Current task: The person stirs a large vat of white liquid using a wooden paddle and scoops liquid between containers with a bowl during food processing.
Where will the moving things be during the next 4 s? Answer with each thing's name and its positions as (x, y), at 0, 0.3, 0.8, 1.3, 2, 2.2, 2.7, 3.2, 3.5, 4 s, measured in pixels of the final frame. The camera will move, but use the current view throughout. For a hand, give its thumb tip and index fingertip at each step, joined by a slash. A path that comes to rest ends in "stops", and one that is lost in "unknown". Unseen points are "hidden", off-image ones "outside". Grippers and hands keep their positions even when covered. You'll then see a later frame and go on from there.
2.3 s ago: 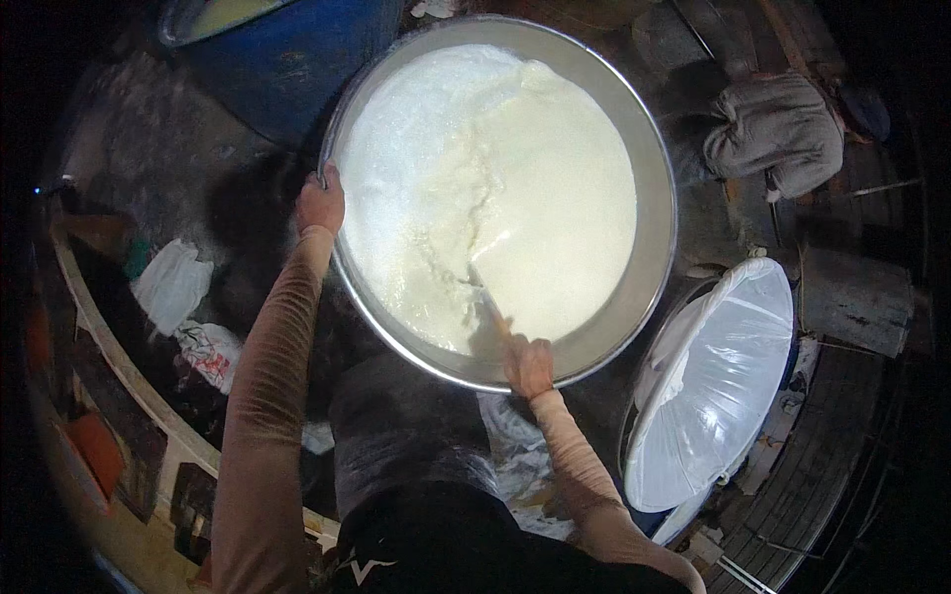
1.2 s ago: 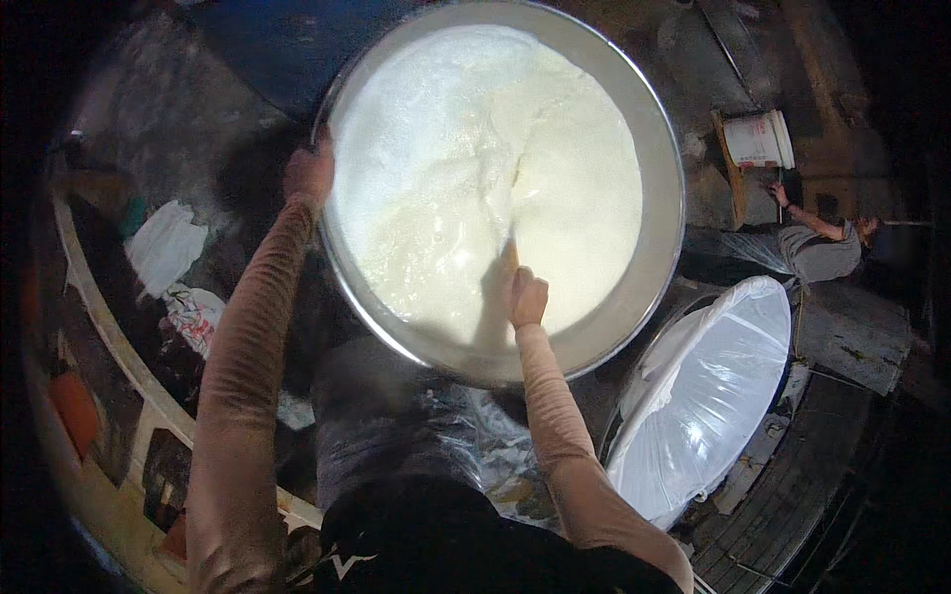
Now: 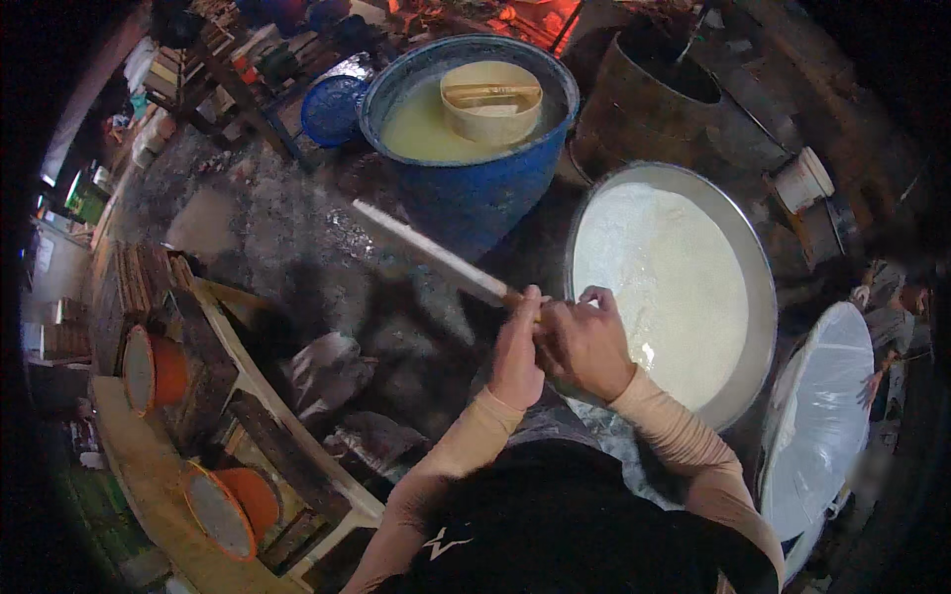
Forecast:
wooden paddle: (449, 261) (350, 244) (322, 137) (361, 108) (351, 119) (354, 112) (346, 113) (336, 102) (329, 140) (320, 158)
cream scoop bowl with wooden crossbar handle: (490, 102) (490, 102) (496, 107) (497, 138) (471, 160) (470, 142) (461, 85) (577, 120) (664, 239) (690, 330)
left hand: (525, 302)/(556, 303) (373, 263)/(376, 268) (354, 171)/(349, 180) (380, 139)/(369, 144) (377, 146)/(367, 155) (383, 140)/(377, 147) (372, 142)/(364, 153) (367, 132)/(362, 149) (371, 158)/(368, 171) (345, 173)/(344, 187)
right hand: (543, 336)/(552, 318) (449, 204)/(456, 202) (511, 120)/(504, 105) (480, 150)/(485, 150) (463, 165)/(467, 164) (463, 146)/(473, 147) (457, 93)/(474, 98) (574, 135)/(589, 141) (661, 257)/(670, 258) (692, 345)/(699, 343)

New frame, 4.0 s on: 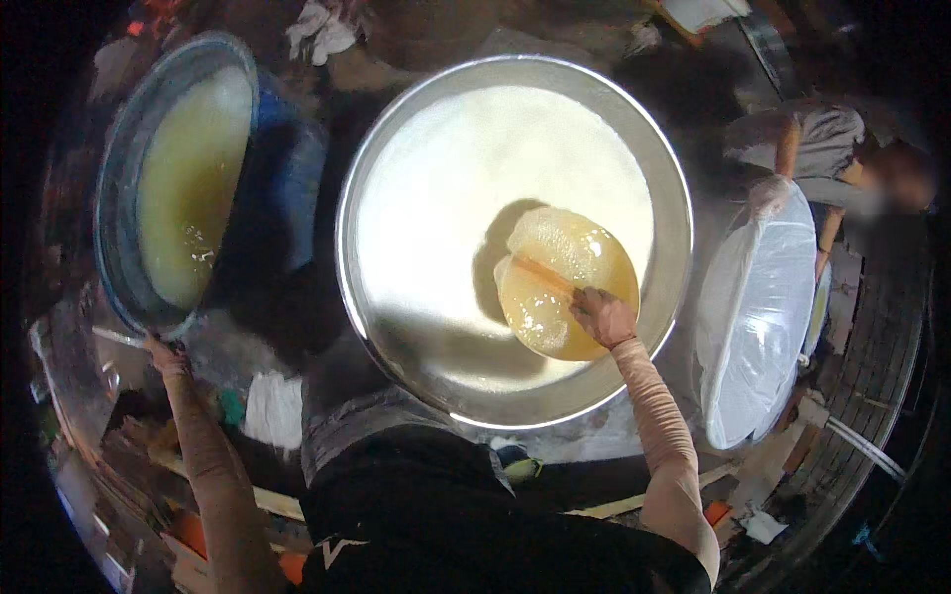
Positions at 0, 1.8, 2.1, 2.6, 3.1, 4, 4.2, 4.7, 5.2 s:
wooden paddle: (122, 339) (133, 334) (136, 315) (149, 300) (149, 304) (134, 309) (128, 319) (127, 326) (126, 333)
cream scoop bowl with wooden crossbar handle: (569, 287) (680, 286) (511, 190) (164, 159) (221, 160) (160, 215) (125, 240) (252, 284) (572, 297)
left hand: (146, 329)/(157, 328) (173, 325)/(182, 321) (176, 318)/(189, 317) (198, 311)/(203, 310) (192, 315)/(190, 315) (187, 309)/(193, 307) (175, 312)/(183, 305) (165, 304)/(183, 299) (168, 280)/(174, 274)
right hand: (575, 307)/(585, 300) (646, 281)/(661, 245) (511, 207)/(536, 182) (176, 159)/(178, 149) (231, 194)/(240, 189) (183, 213)/(196, 196) (153, 229)/(167, 209) (295, 277)/(326, 250) (565, 310)/(574, 303)

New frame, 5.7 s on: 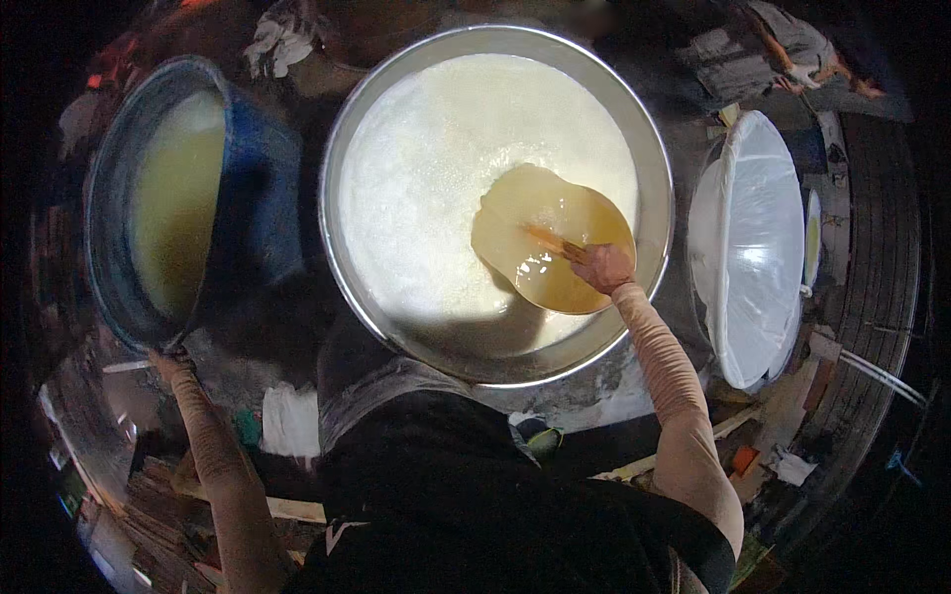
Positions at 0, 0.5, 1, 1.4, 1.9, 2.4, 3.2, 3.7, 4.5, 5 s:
wooden paddle: (129, 365) (126, 359) (135, 358) (144, 357) (136, 344) (137, 323) (171, 316) (595, 332) (571, 240) (554, 137)
cream scoop bowl with wooden crossbar handle: (568, 249) (578, 252) (594, 246) (655, 239) (164, 141) (206, 214) (138, 232) stops
left hand: (155, 339)/(163, 338) (179, 335)/(167, 331) (171, 333)/(180, 330) (175, 331)/(183, 325) (180, 321)/(184, 317) (176, 316)/(186, 317) (356, 297)/(339, 265) (563, 406)/(557, 363) (375, 355)/(359, 351) (363, 341)/(368, 341)
right hand: (571, 266)/(580, 254) (576, 252)/(597, 241) (574, 232)/(599, 207) (649, 217)/(653, 198) (150, 188)/(165, 160) (164, 258)/(173, 235) (380, 449)/(358, 408) (574, 431)/(579, 390) (582, 285)/(571, 299) (564, 175)/(569, 179)

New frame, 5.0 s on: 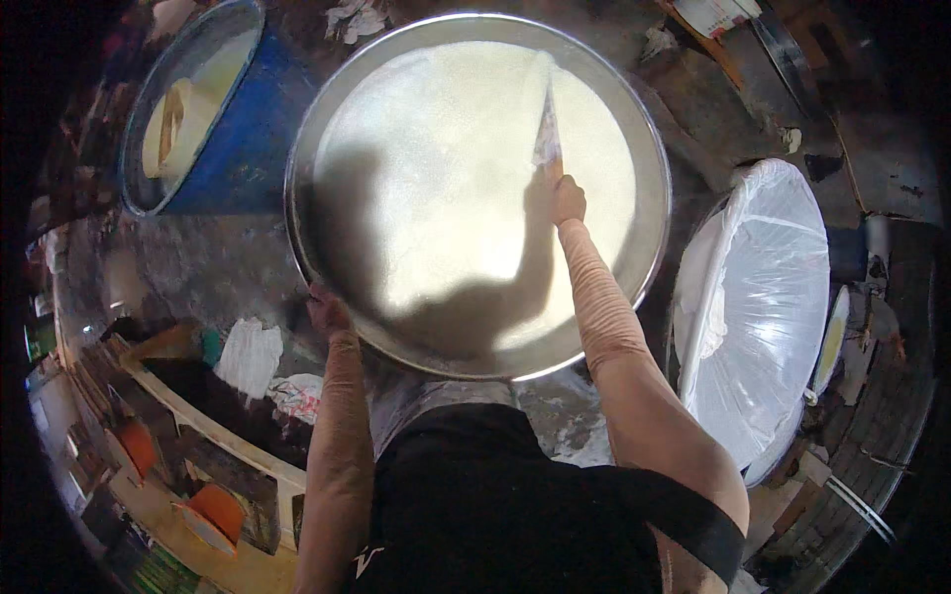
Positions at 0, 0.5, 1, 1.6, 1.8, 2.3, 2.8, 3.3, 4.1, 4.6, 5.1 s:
wooden paddle: (550, 140) (483, 252) (510, 294) (538, 179) (495, 229) (494, 328) (552, 151) (491, 279) (565, 140) (503, 259) (496, 319)
left hand: (311, 289)/(320, 294) (323, 272)/(328, 284) (315, 282)/(330, 289) (326, 282)/(332, 290) (323, 277)/(332, 286) (321, 282)/(327, 296) (318, 292)/(326, 292) (325, 275)/(332, 284) (328, 286)/(327, 296) (325, 273)/(332, 282) (321, 276)/(330, 288)
right hand: (551, 180)/(558, 187) (499, 300)/(509, 297) (559, 350)/(565, 363) (539, 218)/(546, 223) (506, 275)/(514, 276) (556, 357)/(559, 353) (563, 188)/(571, 197) (516, 317)/(517, 312) (578, 189)/(585, 203) (520, 293)/(528, 291) (563, 351)/(572, 357)

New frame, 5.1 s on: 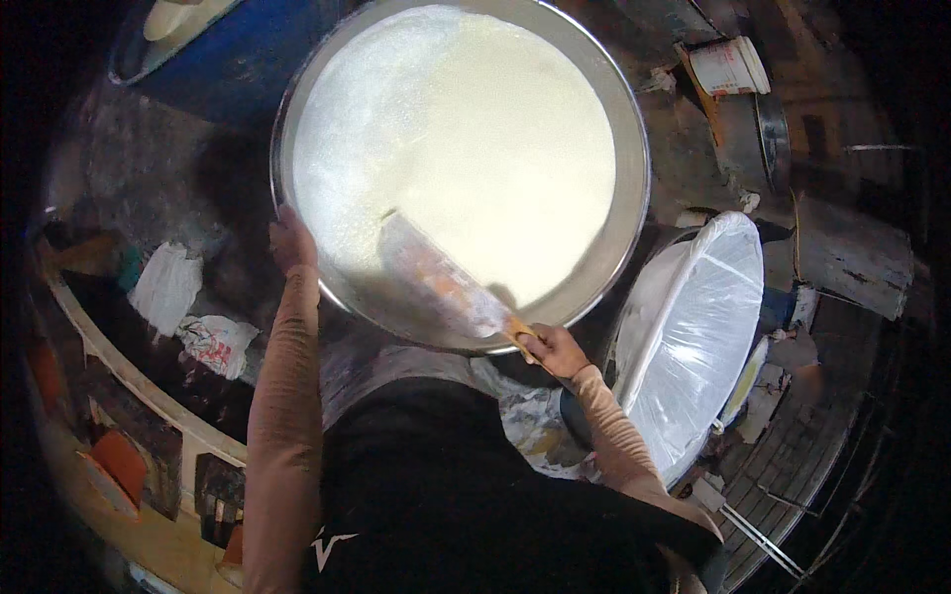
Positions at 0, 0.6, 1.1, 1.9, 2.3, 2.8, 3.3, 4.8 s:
wooden paddle: (458, 291) (535, 158) (454, 274) (550, 142) (473, 236) (481, 280) (543, 142) (515, 165)
right hand: (522, 335)/(525, 344) (532, 189)/(538, 202) (484, 320)/(490, 316) (550, 184)/(555, 197) (482, 276)/(493, 275) (538, 335)/(537, 345) (535, 174)/(543, 190) (515, 201)/(521, 213)

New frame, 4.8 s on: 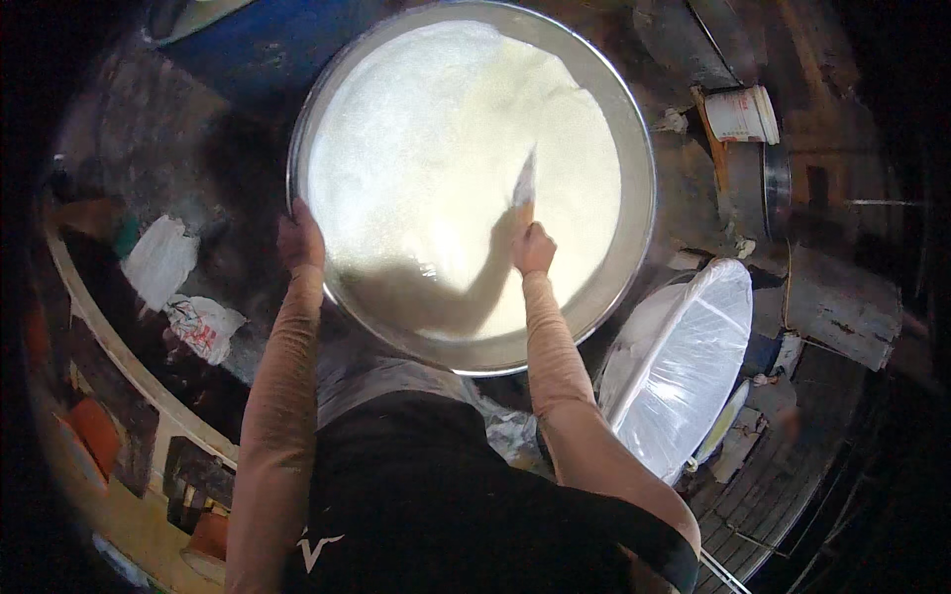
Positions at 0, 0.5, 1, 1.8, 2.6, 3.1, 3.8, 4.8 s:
wooden paddle: (526, 190) (438, 301) (598, 232) (443, 290) (551, 153) (458, 251) (574, 202) (467, 296)
right hand: (522, 225)/(526, 238) (470, 351)/(478, 347) (588, 290)/(582, 300) (465, 339)/(473, 334) (555, 197)/(556, 213) (474, 300)/(481, 292) (568, 265)/(566, 278) (512, 346)/(515, 351)

